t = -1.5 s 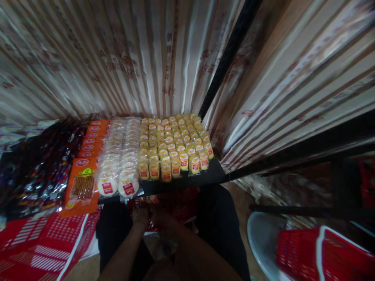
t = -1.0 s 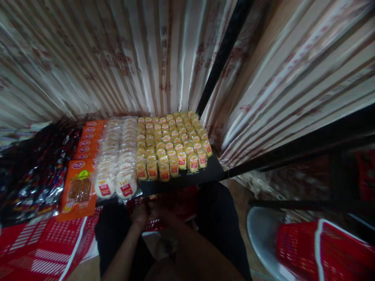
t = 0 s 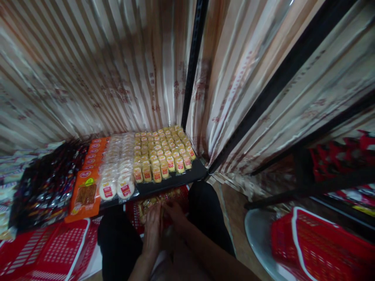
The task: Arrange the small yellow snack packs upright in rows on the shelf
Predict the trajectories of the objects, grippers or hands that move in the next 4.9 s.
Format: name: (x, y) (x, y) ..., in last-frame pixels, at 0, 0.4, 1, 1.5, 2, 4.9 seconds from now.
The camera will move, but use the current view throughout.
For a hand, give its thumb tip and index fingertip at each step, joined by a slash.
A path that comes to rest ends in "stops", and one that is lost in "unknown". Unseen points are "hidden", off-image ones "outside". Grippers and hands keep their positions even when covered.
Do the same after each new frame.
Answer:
small yellow snack pack: (161, 205) (164, 205) (170, 187) (175, 173) stops
left hand: (157, 218)/(159, 203) (161, 217)/(160, 203) (171, 196)/(166, 186) (173, 184)/(171, 175) (171, 182)/(171, 174) (157, 205)/(156, 201)
right hand: (160, 203)/(163, 204) (167, 200)/(167, 197) (174, 186)/(175, 178) (179, 178)/(178, 171) (180, 177)/(177, 173) (161, 202)/(159, 201)

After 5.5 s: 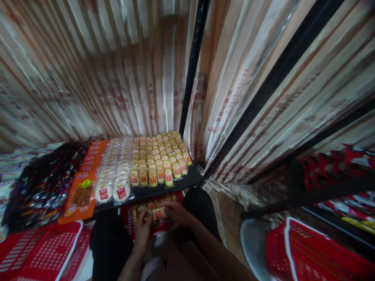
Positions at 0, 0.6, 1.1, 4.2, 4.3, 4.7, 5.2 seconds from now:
small yellow snack pack: (158, 213) (148, 194) (144, 180) stops
small yellow snack pack: hidden hidden hidden (146, 211) (146, 211) (142, 211) (134, 190)
left hand: (151, 211)/(149, 210) (149, 202)/(145, 198) (142, 190)/(141, 187) (144, 211)/(144, 209) (143, 214)/(142, 208) (140, 215)/(137, 209) (132, 194)/(129, 188)
right hand: (164, 209)/(159, 208) (152, 197)/(154, 183) (148, 193)/(143, 186) unknown

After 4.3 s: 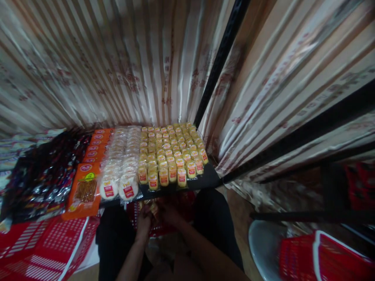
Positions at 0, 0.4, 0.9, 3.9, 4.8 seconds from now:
small yellow snack pack: (154, 208) (150, 210) (142, 189) (143, 184) (143, 184)
small yellow snack pack: hidden hidden hidden (155, 210) (172, 183)
left hand: (151, 212)/(150, 205) (149, 216)/(145, 207) (141, 197)/(136, 188) (156, 213)/(157, 212) (169, 192)/(167, 182)
right hand: (160, 209)/(155, 209) (157, 220)/(150, 213) (149, 202)/(148, 187) (162, 213)/(159, 208) (179, 192)/(177, 180)

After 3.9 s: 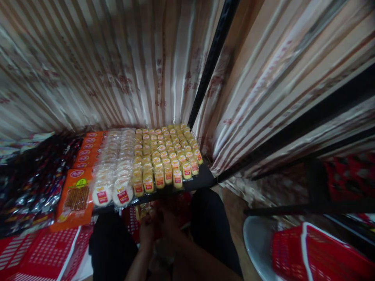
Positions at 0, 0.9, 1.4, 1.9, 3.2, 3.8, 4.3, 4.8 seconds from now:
small yellow snack pack: (152, 214) (168, 185) (169, 182) (170, 181) (169, 178) stops
small yellow snack pack: hidden hidden hidden hidden hidden hidden (153, 210) (157, 188)
left hand: (152, 217)/(154, 215) (165, 195)/(163, 184) (166, 197)/(165, 185) (170, 196)/(171, 186) unknown
right hand: (158, 216)/(155, 212) (175, 194)/(173, 182) (178, 194)/(173, 184) (186, 190)/(180, 182) unknown

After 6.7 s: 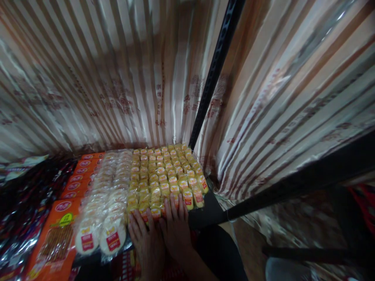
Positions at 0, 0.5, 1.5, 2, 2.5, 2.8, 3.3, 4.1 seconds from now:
small yellow snack pack: hidden hidden hidden hidden (154, 253) (168, 265) (192, 214) (189, 208)

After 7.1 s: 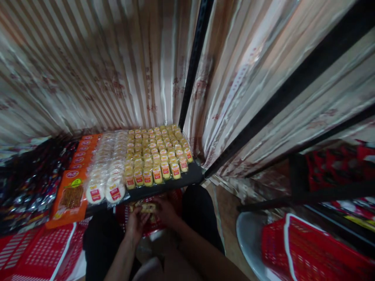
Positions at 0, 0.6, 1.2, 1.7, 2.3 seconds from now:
small yellow snack pack: (149, 208) (172, 205) (189, 185) (190, 168) (184, 167)
left hand: (143, 209)/(141, 206) (165, 207)/(165, 201) (183, 180)/(182, 180) (184, 183)/(184, 177) (179, 179)/(180, 174)
right hand: (157, 211)/(152, 200) (178, 213)/(175, 205) (191, 194)/(192, 180) (192, 175)/(194, 165) (185, 172)/(186, 161)

